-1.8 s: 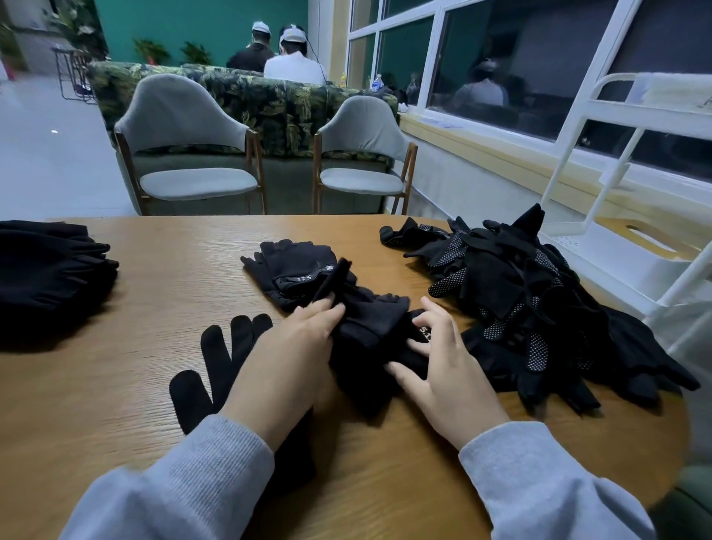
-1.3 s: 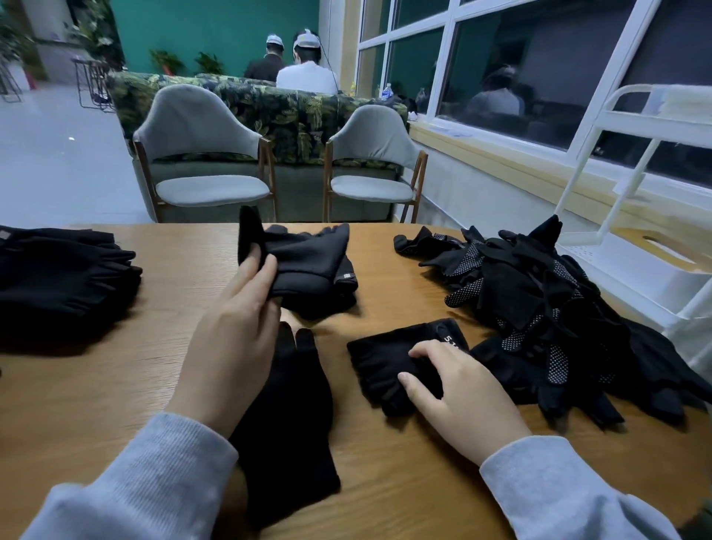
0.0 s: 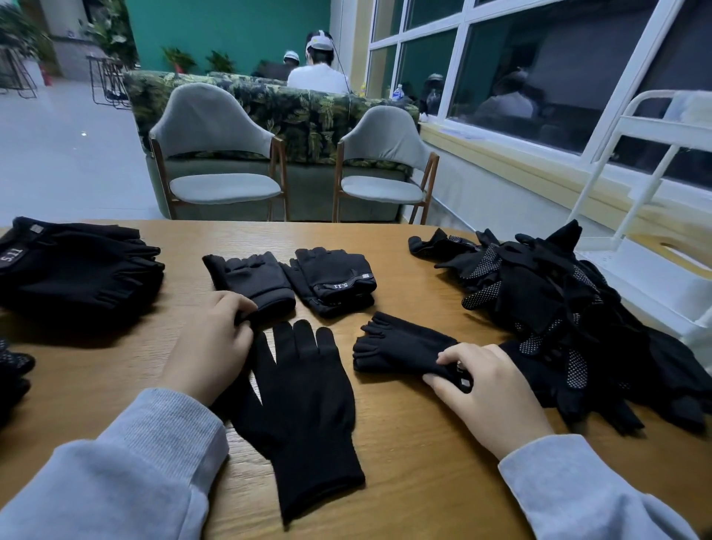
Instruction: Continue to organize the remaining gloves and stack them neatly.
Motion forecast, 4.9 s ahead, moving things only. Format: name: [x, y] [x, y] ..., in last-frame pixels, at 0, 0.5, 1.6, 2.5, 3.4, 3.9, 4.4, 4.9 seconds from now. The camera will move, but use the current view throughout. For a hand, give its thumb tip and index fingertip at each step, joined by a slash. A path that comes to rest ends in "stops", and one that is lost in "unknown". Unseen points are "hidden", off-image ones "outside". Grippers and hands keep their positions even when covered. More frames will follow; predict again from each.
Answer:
black fingerless glove: [254, 285] [254, 285] [254, 285] [254, 285] [254, 285] [254, 285] [254, 285] [231, 292]
black fingerless glove with white label: [409, 349] [407, 339] [294, 284] [243, 264] [248, 273] [244, 274] [237, 272] [235, 268]
left hand: [243, 324]/[254, 309] [340, 348]/[344, 332] [273, 298]/[288, 275] [220, 257]/[242, 246] [196, 274]/[217, 257] [219, 270]/[228, 263] [223, 303]/[227, 289] [234, 309]/[236, 268]
right hand: [425, 379]/[435, 364] [436, 348]/[438, 334] [317, 318]/[320, 286] [286, 284]/[255, 261] [283, 278]/[263, 269] [272, 300]/[249, 292] [253, 309]/[244, 286] [253, 295]/[236, 277]

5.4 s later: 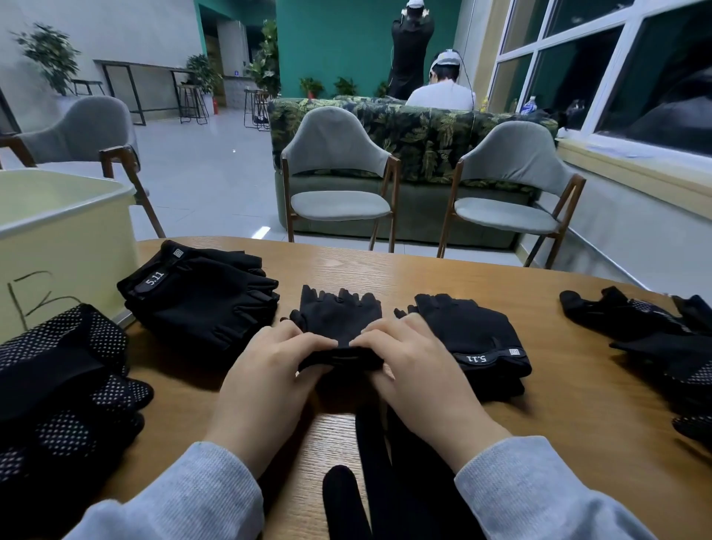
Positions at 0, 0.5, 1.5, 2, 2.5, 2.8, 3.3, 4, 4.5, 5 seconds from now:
black fingerless glove: [342, 359] [346, 338] [273, 359] [184, 289] hidden hidden hidden hidden hidden hidden
black fingerless glove with white label: [339, 323] [346, 319] [284, 298] [209, 246] [199, 272] [208, 277] [210, 290] [225, 277] [226, 265] [235, 276]
left hand: [326, 365]/[340, 344] [313, 344]/[320, 319] [276, 278]/[259, 244] [178, 234]/[172, 186] [182, 240]/[166, 210] [186, 260]/[207, 220] [201, 271]/[215, 266] [216, 318]/[235, 241] [221, 308]/[236, 232] [237, 283]/[219, 246]
right hand: [373, 367]/[351, 345] [385, 334]/[376, 314] [355, 310]/[315, 291] [269, 277]/[246, 241] [208, 297]/[224, 247] [219, 298]/[236, 271] [201, 331]/[224, 279] [259, 310]/[242, 278] [258, 315]/[251, 270] [259, 315]/[257, 277]

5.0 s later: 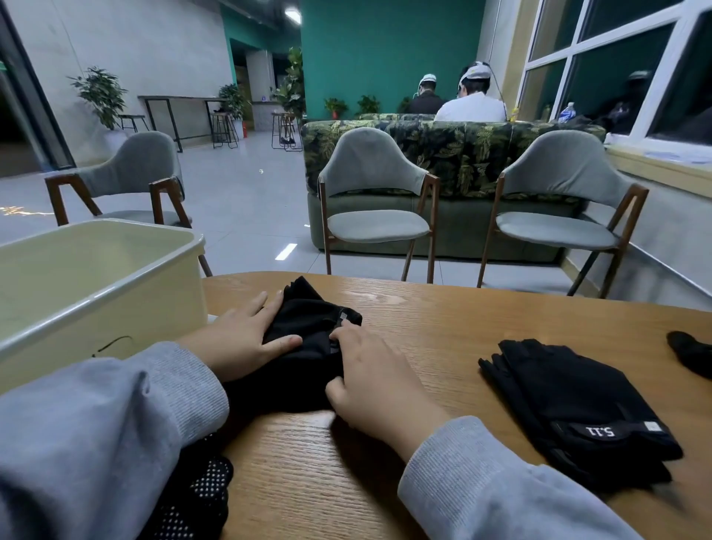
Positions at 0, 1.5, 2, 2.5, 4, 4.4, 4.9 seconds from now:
black fingerless glove with white label: [307, 328] [319, 346] stops
left hand: [308, 335]/[281, 289] outside outside outside outside outside outside
right hand: [334, 371]/[327, 326] outside outside outside outside outside outside

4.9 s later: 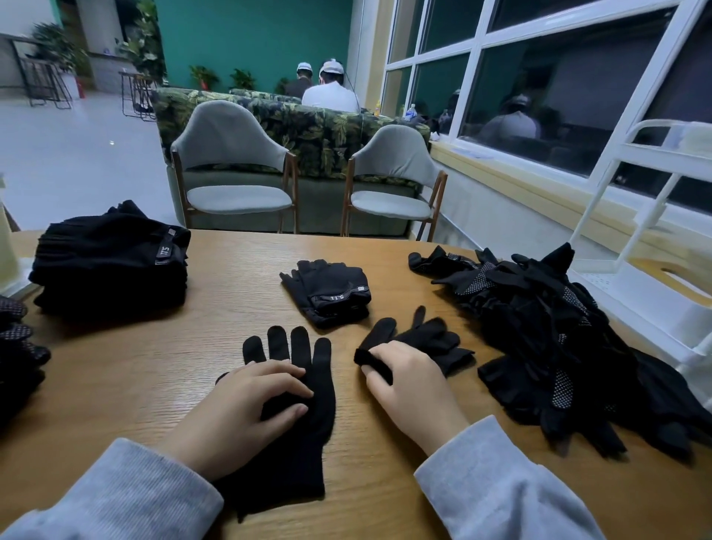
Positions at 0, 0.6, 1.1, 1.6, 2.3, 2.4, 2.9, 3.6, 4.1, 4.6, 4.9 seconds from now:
black glove with white grip dots: [414, 345] [385, 357] [360, 351] [396, 336] [407, 400] [409, 404] [403, 426] stops
black glove with white grip dots: hidden hidden hidden hidden hidden hidden hidden [542, 350] [540, 354] [425, 354] [399, 362]
left hand: [308, 411]/[317, 396] [320, 414]/[327, 394] [337, 398]/[360, 322] [363, 324]/[381, 316] [369, 427]/[382, 435] [373, 433]/[384, 439] [364, 430]/[389, 418] [367, 449]/[391, 462] [374, 453]/[392, 461] [374, 404]/[374, 335] [363, 405]/[372, 366]
right hand: [362, 359]/[358, 351] [377, 361]/[368, 341] [385, 368]/[359, 300] [405, 319]/[398, 299] [428, 427]/[433, 427] [432, 433]/[431, 431] [513, 398]/[501, 381] [518, 366]/[547, 340] [527, 365]/[534, 331] [464, 376]/[459, 363] [437, 377]/[439, 381]

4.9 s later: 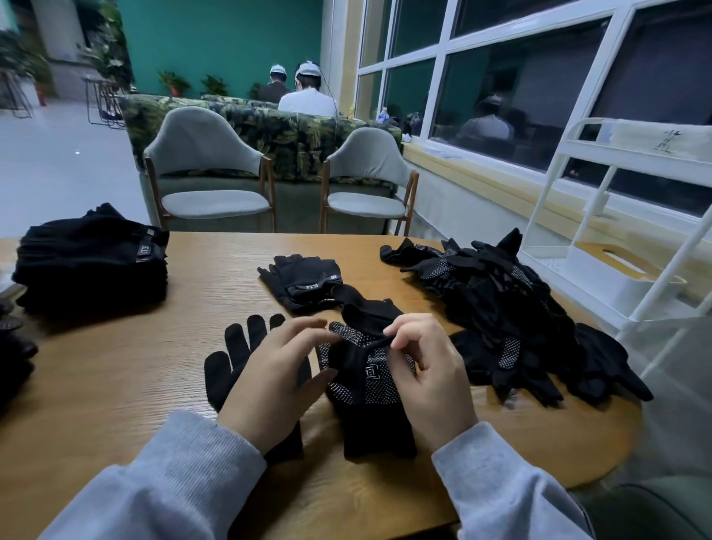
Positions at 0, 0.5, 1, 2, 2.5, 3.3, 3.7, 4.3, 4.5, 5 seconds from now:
black glove with white grip dots: [362, 328] [348, 338] [352, 347] [265, 289] [259, 364] [263, 381] [263, 378] stops
left hand: [335, 373]/[340, 336] [317, 379]/[339, 330] [320, 358]/[339, 331] [239, 321]/[240, 314] [229, 407]/[239, 396] [226, 455]/[251, 444] [221, 392]/[249, 356] [250, 316]/[242, 304] [252, 317]/[250, 306] [246, 337]/[260, 308]
right hand: [395, 340]/[395, 340] [387, 345]/[394, 339] [384, 347]/[369, 332] [294, 312]/[299, 311] [303, 377]/[296, 374] [305, 409]/[289, 415] [311, 378]/[288, 381] [278, 317]/[270, 309] [281, 322]/[270, 316] [282, 328]/[256, 308]

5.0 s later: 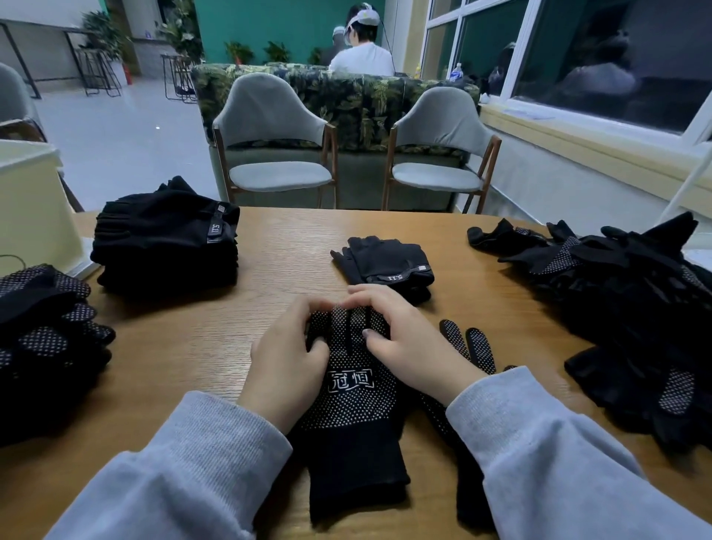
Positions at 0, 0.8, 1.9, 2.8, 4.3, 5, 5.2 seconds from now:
black knit glove: hidden hidden hidden [338, 408] [329, 417] [236, 452] [184, 533]
black glove with white grip dots: [350, 390] [358, 397] [347, 403] [342, 391] [335, 372] [268, 382] [238, 414]
left hand: [323, 339]/[342, 308] [357, 353]/[341, 309] outside/[352, 462] [325, 456]/[329, 423] [290, 389]/[296, 360] [265, 400]/[253, 349] [221, 396]/[214, 346]
right hand: [366, 331]/[336, 306] [353, 355]/[337, 317] [380, 472]/[366, 450] [391, 374]/[386, 384] [353, 411]/[341, 385] [280, 408]/[263, 384] [248, 449]/[208, 403]

